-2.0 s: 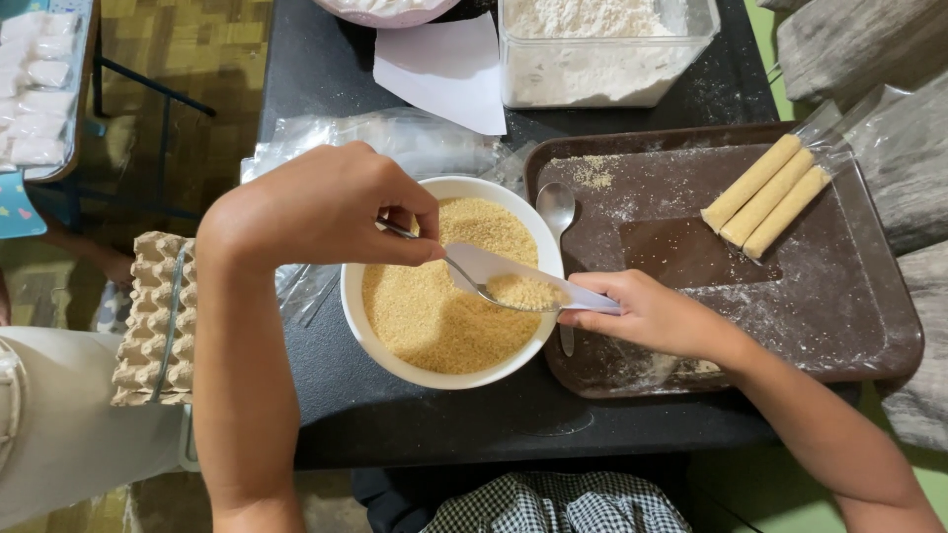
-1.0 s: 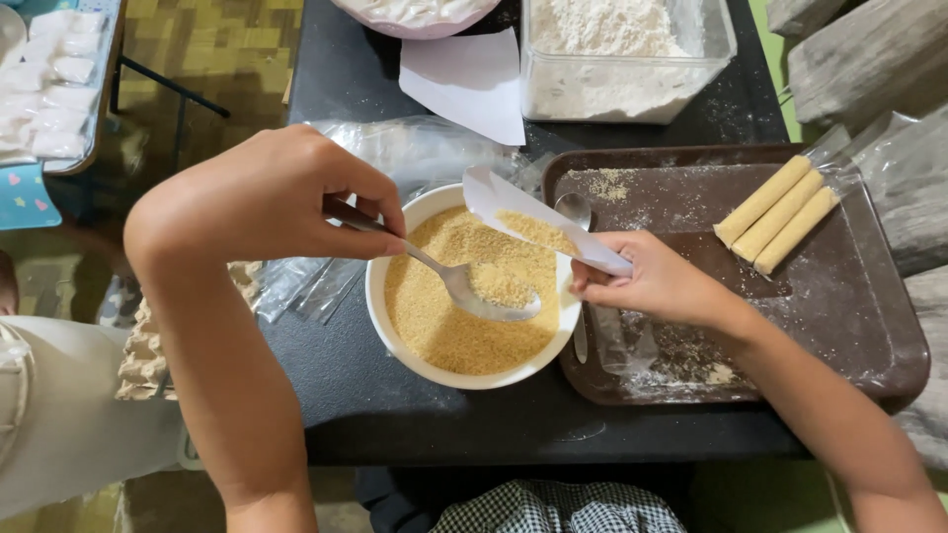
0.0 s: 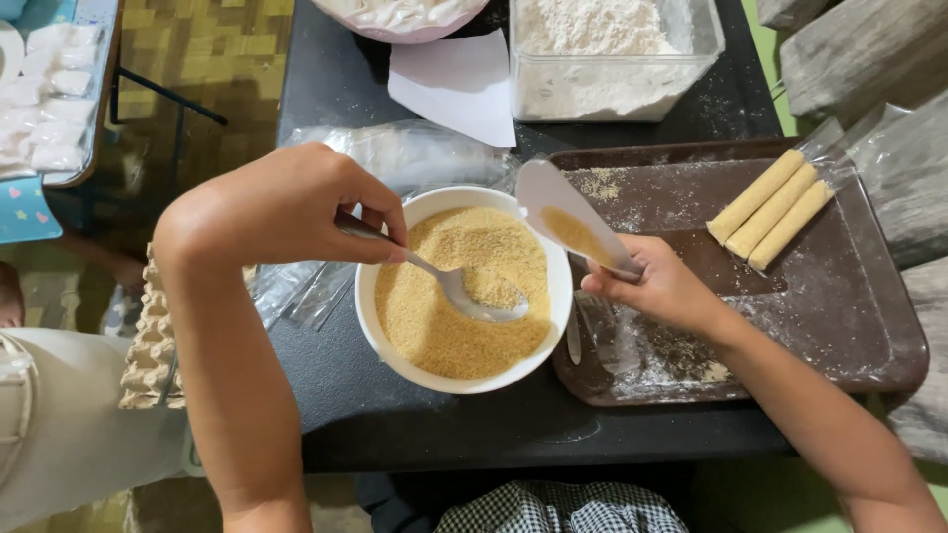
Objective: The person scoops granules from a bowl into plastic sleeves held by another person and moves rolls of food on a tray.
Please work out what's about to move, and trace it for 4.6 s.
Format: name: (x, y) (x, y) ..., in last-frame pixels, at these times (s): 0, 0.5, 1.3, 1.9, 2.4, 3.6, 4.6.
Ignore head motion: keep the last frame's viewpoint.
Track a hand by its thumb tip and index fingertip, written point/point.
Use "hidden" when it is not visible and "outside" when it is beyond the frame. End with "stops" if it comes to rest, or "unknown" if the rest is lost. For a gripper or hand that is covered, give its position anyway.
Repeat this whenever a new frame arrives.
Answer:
metal spoon: (443, 277) (451, 277) (476, 285) (495, 281) (425, 230) (418, 224) (455, 270)
white paper funnel: (573, 224) (603, 199) (546, 269) (541, 285) (569, 240) (895, 149) (570, 236)
clear plastic sleeve: (610, 326) (614, 321) (633, 345) (638, 354) (623, 343) (718, 307) (696, 357)
left hand: (399, 258)/(393, 264) (404, 259)/(404, 263) (429, 262)/(424, 266) (453, 248)/(448, 263) (342, 210)/(360, 198) (333, 212)/(353, 203) (431, 265)/(440, 259)
right hand: (584, 286)/(610, 289) (605, 275)/(628, 287) (590, 313)/(563, 297) (583, 325)/(545, 296) (599, 305)/(590, 312) (821, 207)/(791, 251) (584, 294)/(581, 258)

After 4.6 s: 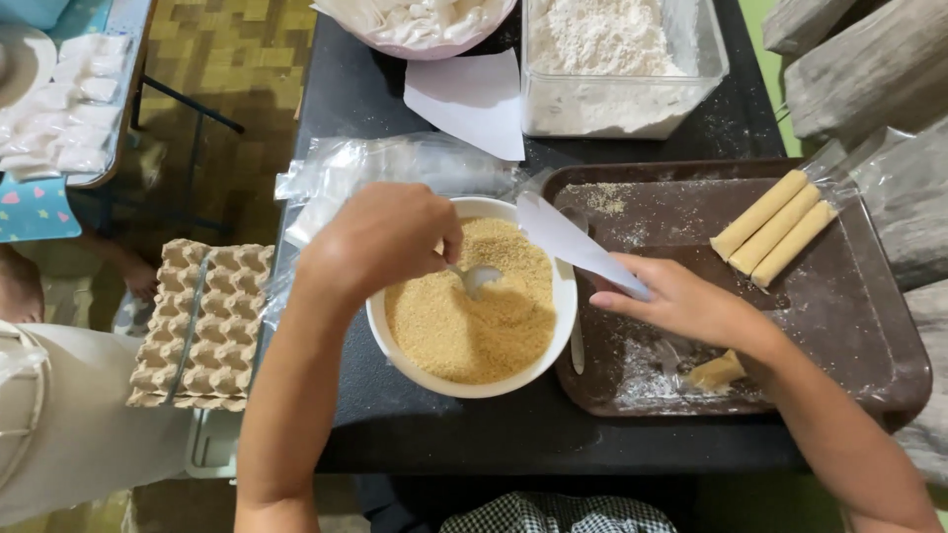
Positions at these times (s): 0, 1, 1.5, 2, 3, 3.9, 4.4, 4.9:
metal spoon: (465, 275) (475, 293) (496, 303) (491, 296) (464, 277) (451, 256) (456, 255) (464, 264)
white paper funnel: (578, 246) (545, 290) (544, 302) (545, 304) (611, 222) (667, 206) (802, 173) (926, 261)
clear plastic sleeve: (699, 367) (690, 373) (691, 376) (690, 379) (697, 363) (687, 352) (687, 331) (731, 301)
left hand: (442, 270)/(451, 264) (429, 271)/(447, 280) (457, 267)/(463, 281) (451, 264)/(459, 276) (401, 255)/(429, 251) (411, 238)/(416, 249) (419, 244)/(431, 248) (417, 249)/(437, 254)
right hand: (590, 302)/(587, 268) (591, 333)/(587, 339) (593, 348)/(569, 347) (590, 350)/(557, 343) (624, 297)/(630, 311) (654, 290)/(636, 301) (716, 258)/(698, 275) outside/(915, 297)

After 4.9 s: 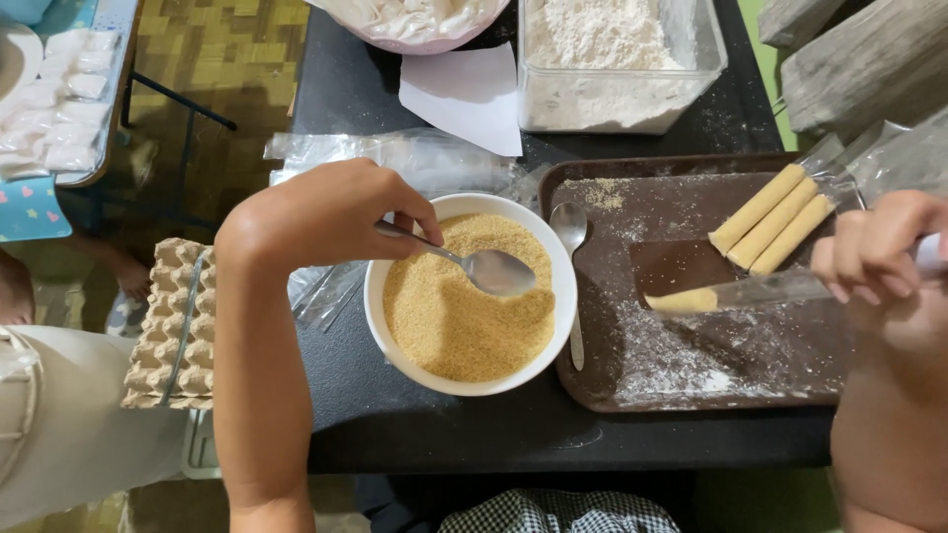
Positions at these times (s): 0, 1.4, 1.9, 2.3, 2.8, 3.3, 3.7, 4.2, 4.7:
metal spoon: (464, 262) (468, 283) (476, 288) (483, 288) (488, 288) (494, 289) (481, 268) (463, 300) (450, 247)
white paper funnel: (930, 255) (556, 250) (543, 276) (542, 287) (541, 285) (543, 284) (548, 268) (576, 239) (616, 215)
clear plastic sleeve: (733, 296) (666, 348) hidden hidden hidden hidden (612, 330) (629, 328) (636, 329)
left hand: (416, 247)/(436, 252) (429, 267)/(455, 265) (427, 267)/(445, 272) (442, 263)/(456, 272) (441, 262)/(452, 261) (446, 261)/(465, 264) (429, 254)/(456, 254) (412, 281)/(436, 285) (420, 246)/(423, 245)
right hand: outside/(918, 291) (578, 284)/(594, 304) (582, 321)/(583, 322) (577, 328)/(587, 327) (572, 323)/(592, 328) (571, 318)/(589, 325) (590, 312)/(560, 292) (616, 305)/(599, 309) (632, 295)/(611, 302)

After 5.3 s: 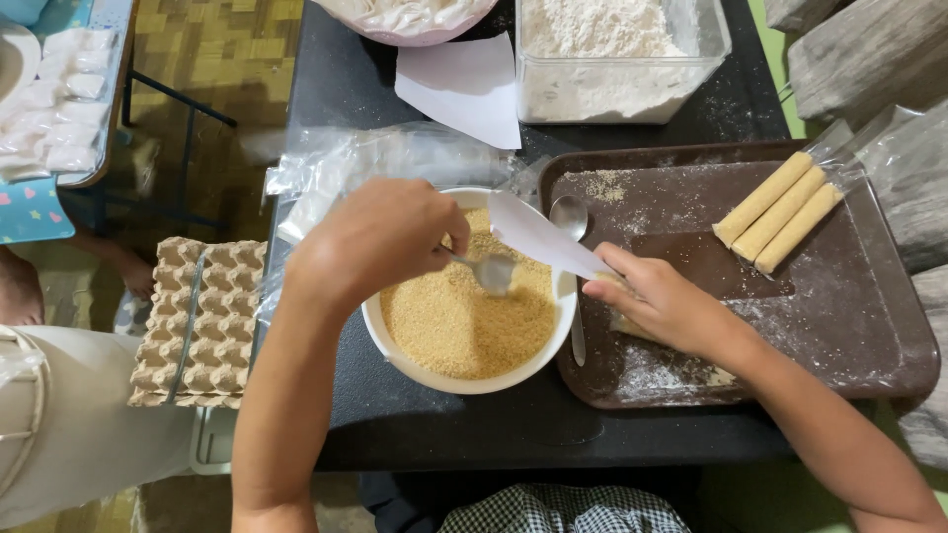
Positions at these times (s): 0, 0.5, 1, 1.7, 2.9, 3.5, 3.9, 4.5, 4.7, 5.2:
metal spoon: (476, 265) (466, 277) (471, 276) (483, 281) (476, 310) (438, 233) (433, 219) (455, 234) (456, 240) (463, 249)
white paper funnel: (550, 241) (545, 254) (542, 271) (537, 276) (551, 239) (599, 213) (691, 168) (583, 206) (557, 242) (625, 204)
left hand: (436, 261)/(454, 263) (429, 266)/(443, 261) (418, 258)/(444, 259) (430, 251)/(452, 261) (417, 294)/(451, 291) (406, 226)/(408, 231) (390, 210)/(402, 218) (421, 238)/(436, 233) (422, 242)/(436, 237) (435, 250)/(444, 244)
right hand: (585, 288)/(596, 294) (583, 284)/(586, 288) (582, 306)/(575, 306) (583, 306)/(577, 311) (605, 288)/(582, 296) (639, 287)/(604, 280) (669, 256)/(640, 267) (610, 271)/(609, 276) (593, 291)/(602, 285) (622, 261)/(594, 279)

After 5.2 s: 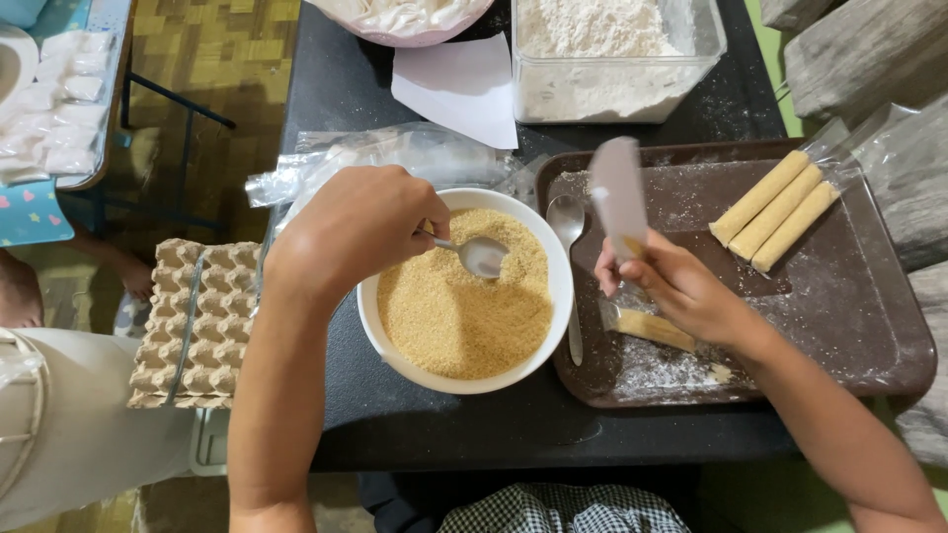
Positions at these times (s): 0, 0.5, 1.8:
white paper funnel: (621, 203) (665, 199) (874, 130)
clear plastic sleeve: (641, 324) (645, 324) (693, 267)
right hand: (618, 260)/(590, 279) (645, 261)/(610, 265) (811, 193)/(756, 190)

